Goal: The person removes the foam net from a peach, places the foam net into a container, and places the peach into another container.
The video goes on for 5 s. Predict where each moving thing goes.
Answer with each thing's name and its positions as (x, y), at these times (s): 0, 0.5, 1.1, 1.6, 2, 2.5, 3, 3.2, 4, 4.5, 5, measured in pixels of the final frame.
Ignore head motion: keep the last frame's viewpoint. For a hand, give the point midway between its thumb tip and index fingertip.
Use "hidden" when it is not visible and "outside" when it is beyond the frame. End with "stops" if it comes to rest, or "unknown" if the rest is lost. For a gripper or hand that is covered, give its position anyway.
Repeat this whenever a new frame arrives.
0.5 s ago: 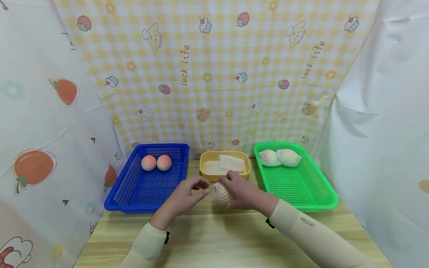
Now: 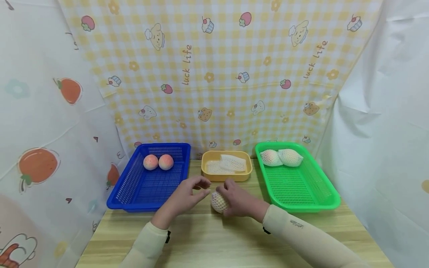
yellow-pink peach: (220, 202) (218, 203) (218, 204) (220, 204) (220, 204) (220, 204) (219, 204) (219, 204) (223, 189) stops
white foam net: (219, 202) (217, 203) (218, 204) (222, 204) (222, 204) (222, 204) (220, 204) (220, 204) (223, 189) stops
right hand: (217, 204) (215, 205) (215, 207) (222, 196) (226, 195) (222, 199) (219, 202) (218, 203) (221, 190) (218, 191) (216, 191)

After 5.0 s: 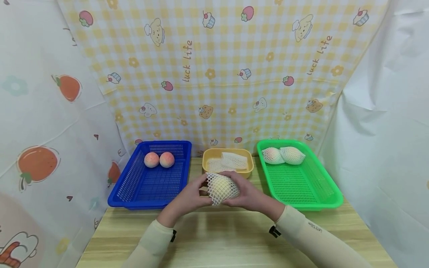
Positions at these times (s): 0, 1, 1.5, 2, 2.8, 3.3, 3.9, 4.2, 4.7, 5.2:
yellow-pink peach: (222, 188) (215, 184) (212, 182) (205, 179) (202, 180) (201, 179) (198, 180) stops
white foam net: (221, 188) (220, 185) (220, 182) (228, 171) (225, 151) (216, 151) (212, 155) (213, 160) (214, 162) (213, 164)
left hand: (214, 191) (211, 186) (209, 183) (204, 179) (200, 179) (200, 179) (198, 180) stops
right hand: (217, 190) (221, 186) (223, 186) (233, 170) (229, 149) (219, 147) (216, 150) (215, 158) (218, 167) (218, 169)

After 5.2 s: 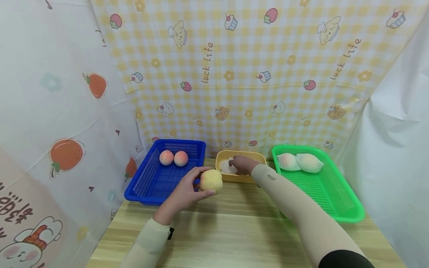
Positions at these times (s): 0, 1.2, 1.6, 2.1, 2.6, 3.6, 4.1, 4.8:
yellow-pink peach: (211, 182) (212, 180) (212, 181) (214, 180) (215, 180) (205, 175) (180, 159) (168, 158)
left hand: (210, 181) (210, 180) (211, 180) (212, 179) (214, 180) (203, 175) (178, 159) (166, 159)
right hand: (231, 171) (233, 162) (234, 165) (241, 170) (249, 181) (248, 186) (248, 189) (247, 192)

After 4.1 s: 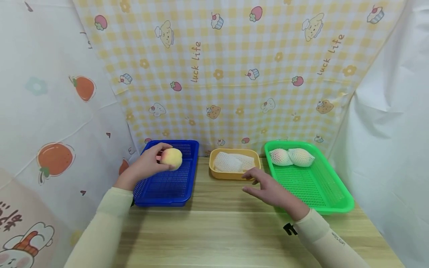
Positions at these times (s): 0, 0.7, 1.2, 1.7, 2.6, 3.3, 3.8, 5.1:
yellow-pink peach: (172, 159) (160, 158) (159, 158) (157, 165) (156, 170) stops
left hand: (170, 158) (159, 159) (158, 158) (156, 165) (156, 168) (156, 169) (161, 157) (230, 190)
right hand: (240, 185) (239, 189) (238, 190) (237, 193) (238, 193) (239, 196) stops

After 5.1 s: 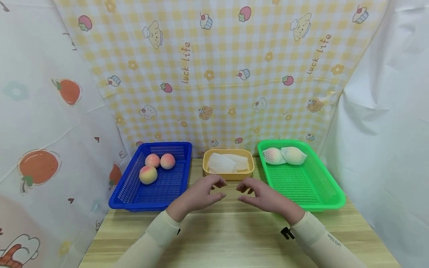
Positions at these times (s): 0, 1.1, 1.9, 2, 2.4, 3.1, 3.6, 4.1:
left hand: (223, 191) (228, 197) (242, 197) (244, 197) (256, 197) (284, 197) (292, 198) (292, 199)
right hand: (236, 196) (238, 195) (275, 175) (278, 175) (285, 177) (290, 177) (289, 172) (291, 163)

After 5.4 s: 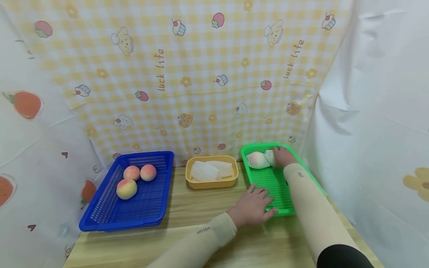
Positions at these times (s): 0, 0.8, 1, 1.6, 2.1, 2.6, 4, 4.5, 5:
pale peach wrapped in white foam net: (274, 157) (275, 156) (275, 153) (270, 157) (267, 161) (263, 165) (215, 188) (205, 212) (206, 215)
left hand: (275, 206) (275, 207) (275, 207) (274, 208) (274, 206) (250, 194) (187, 184) stops
right hand: (272, 159) (276, 157) (276, 155) (272, 158) (268, 162) (262, 165) (213, 190) (204, 212) (203, 216)

